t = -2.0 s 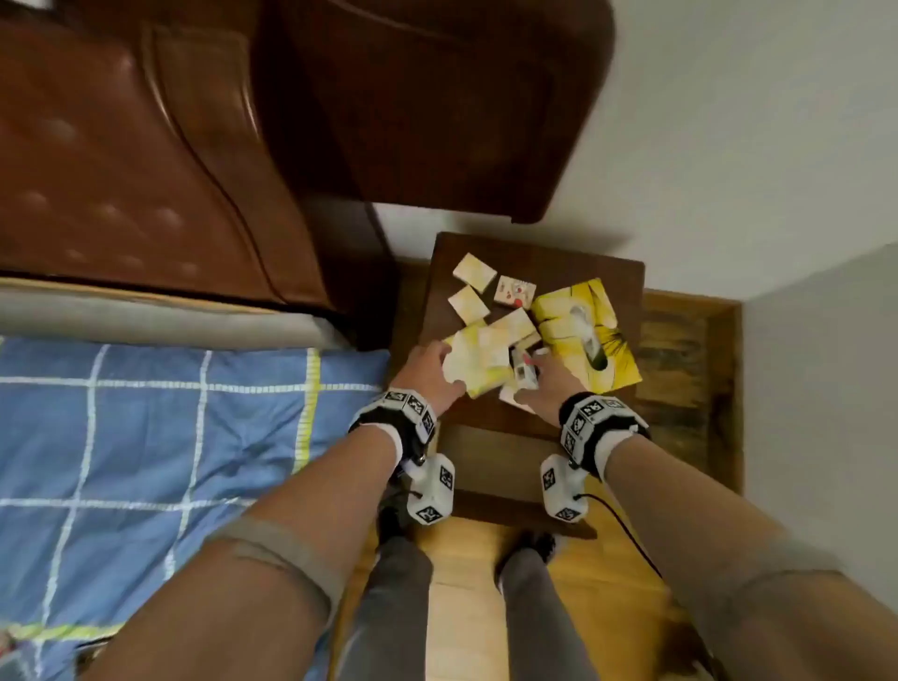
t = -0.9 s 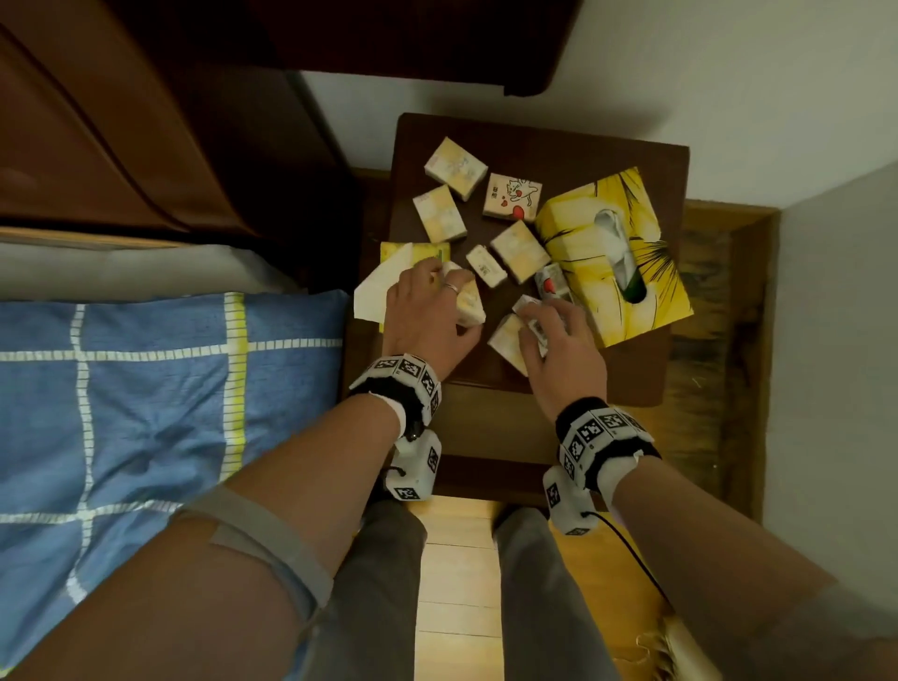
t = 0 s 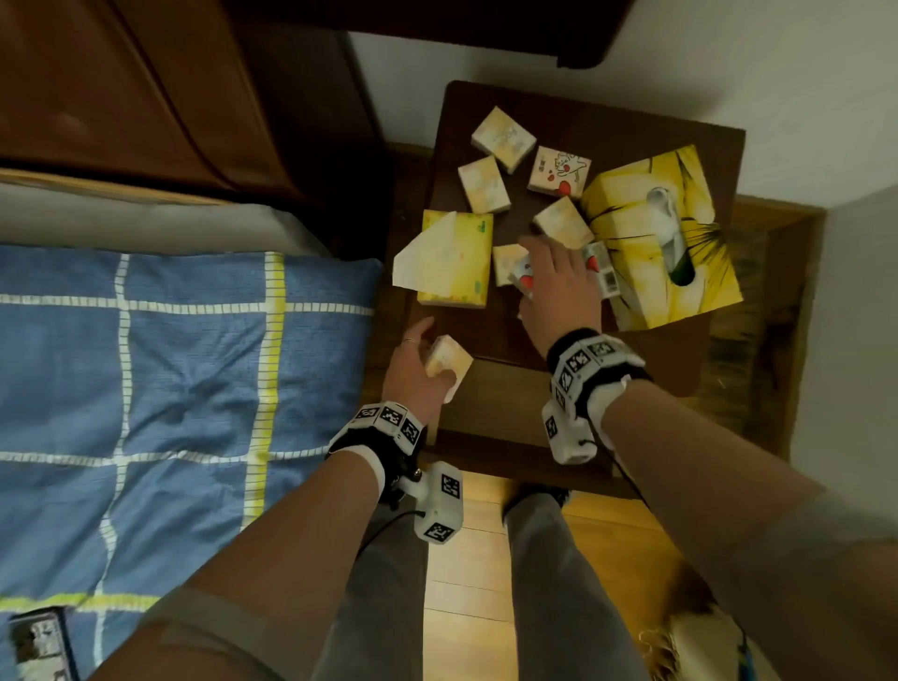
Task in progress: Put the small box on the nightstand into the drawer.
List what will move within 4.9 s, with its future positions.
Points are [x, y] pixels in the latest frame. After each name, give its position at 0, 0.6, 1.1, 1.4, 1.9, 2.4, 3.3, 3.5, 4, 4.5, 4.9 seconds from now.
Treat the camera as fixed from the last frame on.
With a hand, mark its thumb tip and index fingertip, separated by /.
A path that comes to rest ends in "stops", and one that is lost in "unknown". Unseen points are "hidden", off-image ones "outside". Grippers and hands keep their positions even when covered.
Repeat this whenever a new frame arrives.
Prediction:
small yellow tissue packet: [449, 364] [447, 384] [472, 425] [476, 410] [463, 404] [455, 408] stops
small yellow tissue packet: [532, 302] [514, 278] [512, 441] [502, 431] [489, 423] [477, 416] stops
small blue cartoon tissue packet: [525, 275] [510, 369] [500, 438] [499, 414] [482, 406] [476, 404] [466, 401] [464, 376] stops
small pink cartoon tissue packet: [560, 173] [560, 173] [560, 173] [560, 173] [560, 173] [560, 173] [560, 173] [560, 173] [560, 173] [560, 173] [540, 171]
left hand: [450, 374]/[433, 321] [450, 375]/[433, 364] [462, 421]/[466, 402] [430, 407]/[426, 382] [422, 408]/[419, 389] [428, 404]/[426, 384] [432, 400]/[430, 382] [430, 397]/[428, 379] [436, 390]/[434, 376] [460, 301]/[458, 310] [491, 190]/[481, 118]
right hand: [532, 292]/[531, 237] [501, 300]/[521, 245] [471, 428]/[487, 409] [475, 408]/[504, 398] [473, 405]/[492, 395] [479, 420]/[475, 391] [480, 403]/[473, 380] [477, 383]/[483, 374] [470, 380]/[468, 374] [528, 305]/[525, 285] [537, 208]/[558, 140]

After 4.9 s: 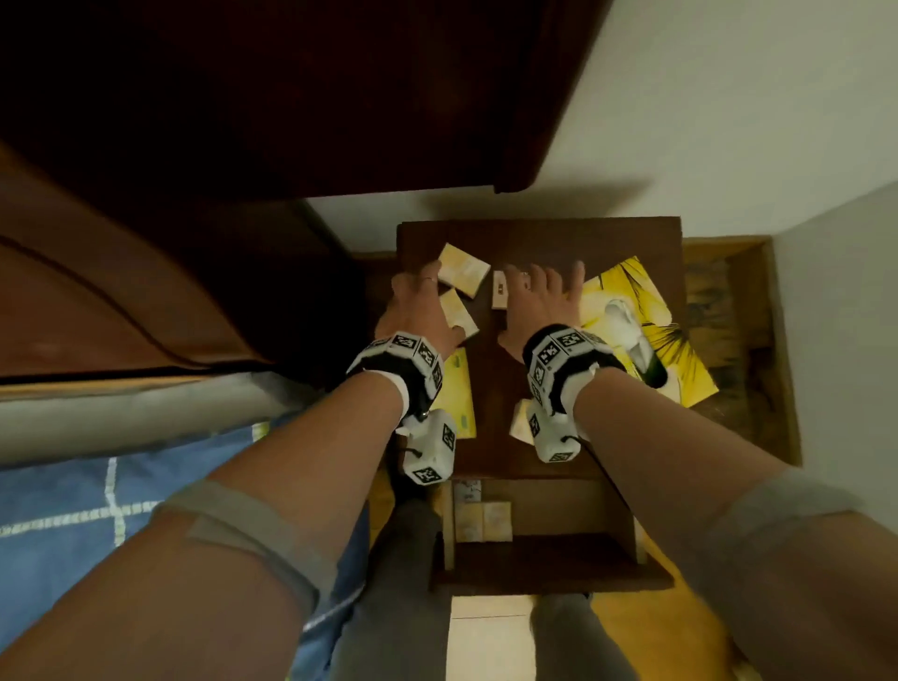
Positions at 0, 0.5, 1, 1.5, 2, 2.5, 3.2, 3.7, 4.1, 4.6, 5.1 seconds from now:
small yellow tissue packet: [463, 270] [463, 270] [446, 269] [496, 428] [502, 494] [492, 483] stops
small yellow tissue packet: [457, 313] [465, 314] [398, 303] [451, 428] [438, 518] [443, 502] [446, 496] [446, 495] [442, 495] [430, 504] [434, 506]
small pink cartoon tissue packet: [501, 289] [506, 270] [464, 272] [519, 428] [517, 489] [505, 482] [502, 470] [503, 467] [504, 471] [467, 517] [468, 529]
left hand: [459, 332]/[435, 267] [463, 334]/[448, 247] [405, 328]/[374, 287] [481, 472]/[434, 419] [464, 559]/[427, 511] [455, 538]/[428, 494] [457, 530]/[431, 488] [457, 530]/[431, 488] [456, 531]/[432, 487] [441, 543]/[418, 495] [444, 548]/[428, 496]
right hand: [506, 333]/[511, 267] [487, 278]/[524, 254] [447, 290]/[476, 260] [497, 467]/[534, 432] [495, 522]/[526, 509] [488, 507]/[511, 485] [487, 490]/[503, 482] [498, 488]/[507, 466] [498, 492]/[509, 467] [465, 524]/[485, 530] [483, 530]/[473, 506]

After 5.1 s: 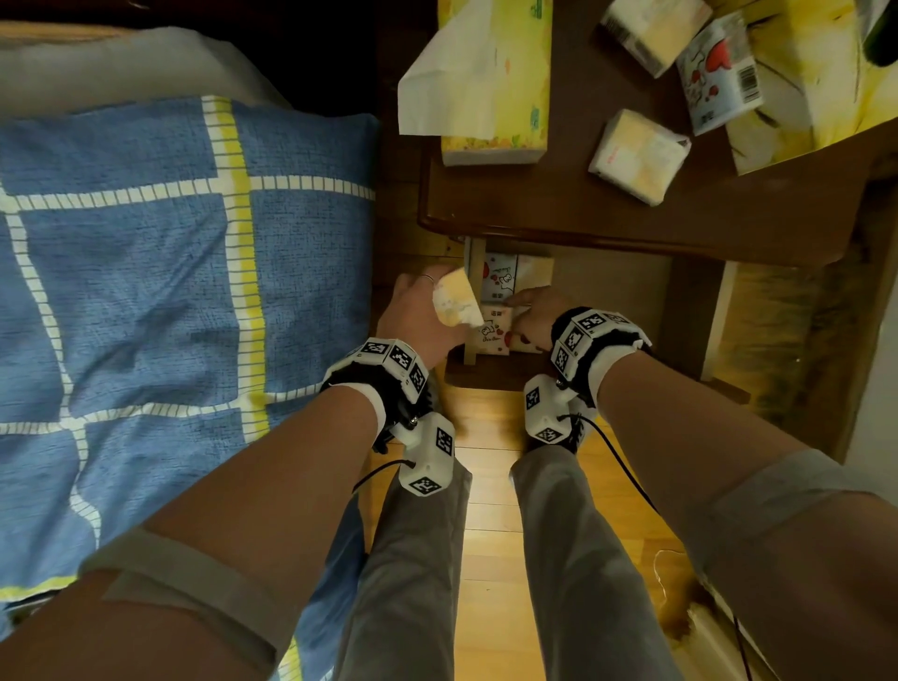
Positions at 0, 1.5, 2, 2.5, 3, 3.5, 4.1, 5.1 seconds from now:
small yellow tissue packet: [456, 299] [530, 332] stops
small yellow tissue packet: [655, 28] [655, 28] [668, 23] [677, 7] [525, 268] [449, 292] [445, 291] [516, 334]
small blue cartoon tissue packet: [718, 73] [718, 73] [722, 72] [743, 69] [576, 285] [506, 277] stops
left hand: [471, 331]/[454, 269] [570, 189]/[577, 180] [631, 57]/outside [716, 54]/outside [569, 287]/[515, 273] [484, 304]/[438, 290] [470, 303]/[432, 286] [500, 298]/[497, 286]
right hand: [515, 329]/[503, 306] [647, 194]/[656, 195] [743, 98]/[771, 73] [754, 82]/[765, 95] [597, 281]/[600, 294] [521, 276]/[525, 289] [510, 292]/[519, 282] [520, 282]/[524, 288]

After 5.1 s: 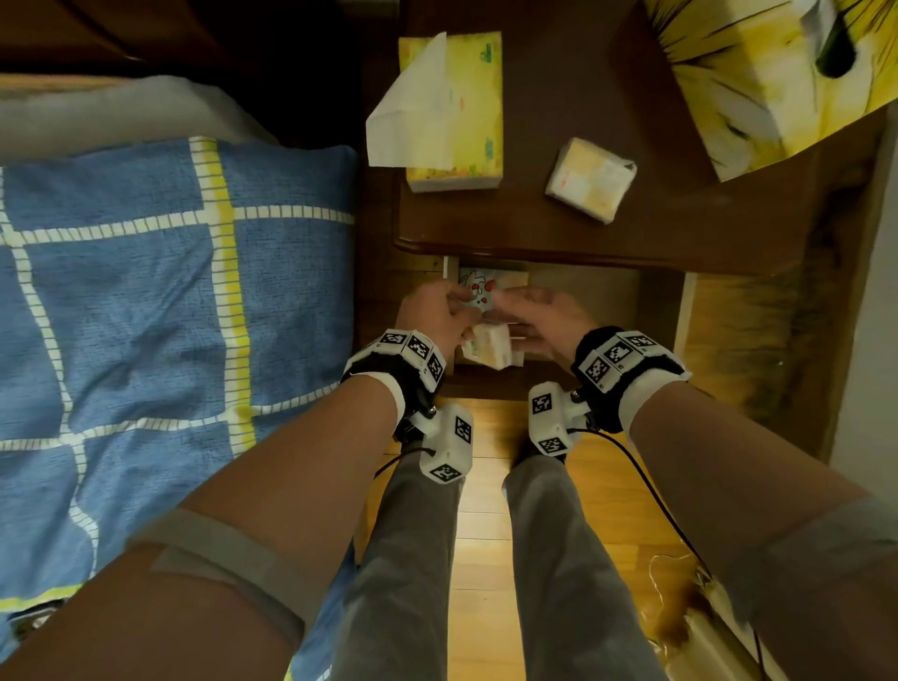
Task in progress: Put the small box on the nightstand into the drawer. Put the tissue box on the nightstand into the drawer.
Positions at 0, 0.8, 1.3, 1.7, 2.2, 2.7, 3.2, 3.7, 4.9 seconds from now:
small yellow tissue packet: [488, 345] [480, 345] [510, 294] [512, 293] [512, 293] hidden hidden hidden hidden
small yellow tissue packet: [591, 180] [591, 180] [591, 180] [591, 180] [589, 171] [589, 257] [594, 328] [595, 322] [563, 325]
yellow-green soft tissue pack: [452, 110] [452, 110] [452, 110] [452, 110] [452, 104] [511, 258] [518, 317] [507, 320] [499, 318]
left hand: [471, 312]/[469, 301] [441, 315]/[448, 303] [461, 314]/[443, 279] [460, 293]/[450, 274] [523, 149]/[448, 73] [543, 309]/[500, 238] [554, 349]/[498, 311] [515, 347]/[474, 304] [462, 321]/[459, 310]
right hand: [488, 297]/[495, 302] [485, 351]/[499, 325] [524, 306]/[527, 273] [517, 300]/[514, 295] [594, 223]/[600, 156] [573, 294]/[604, 239] [580, 357]/[603, 328] [576, 340]/[616, 308] [544, 332]/[580, 315]

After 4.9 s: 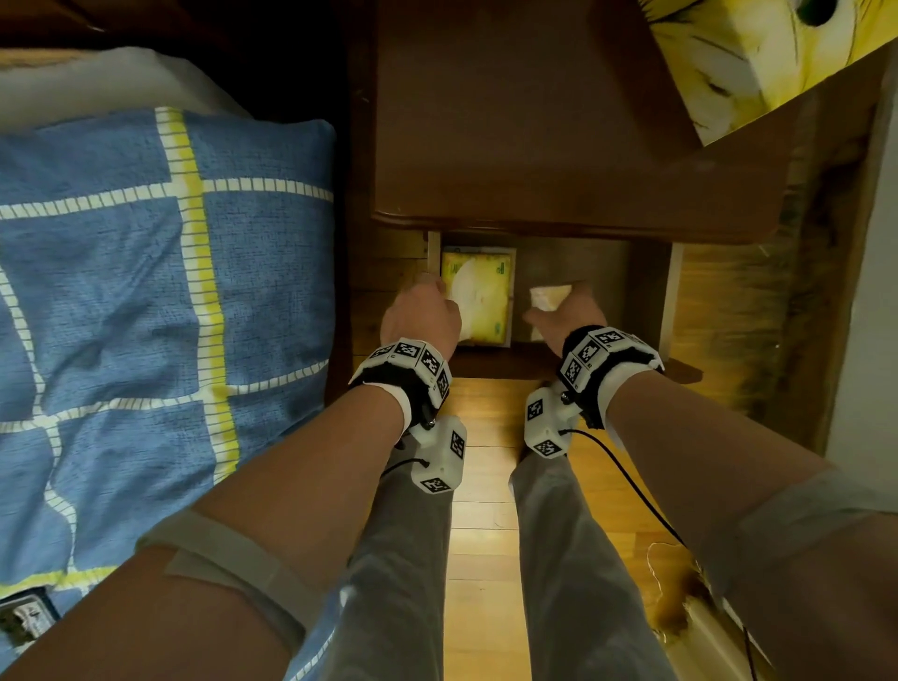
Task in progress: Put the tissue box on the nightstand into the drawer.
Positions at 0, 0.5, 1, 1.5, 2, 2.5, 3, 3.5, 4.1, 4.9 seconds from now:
small yellow tissue packet: [549, 302] [526, 319] stops
large yellow floral tissue box: [761, 45] [761, 45] [761, 45] outside [646, 116] [643, 207] [630, 359] [622, 303] [609, 293] [609, 293]
left hand: [443, 297]/[440, 287] [454, 294]/[436, 265] [477, 279]/[463, 259] [628, 175]/[601, 140] [677, 134]/[590, 119] [648, 231]/[613, 243] [622, 367]/[593, 395] [592, 314]/[599, 329] [572, 335]/[570, 323] [486, 267]/[497, 195]
right hand: [529, 310]/[565, 292] [535, 320]/[535, 294] [575, 292]/[571, 297] [741, 136]/[817, 24] [750, 143]/[774, 128] [692, 262]/[743, 249] [667, 396]/[662, 420] [657, 284]/[661, 320] [676, 324]/[687, 318] [596, 337]/[584, 343]

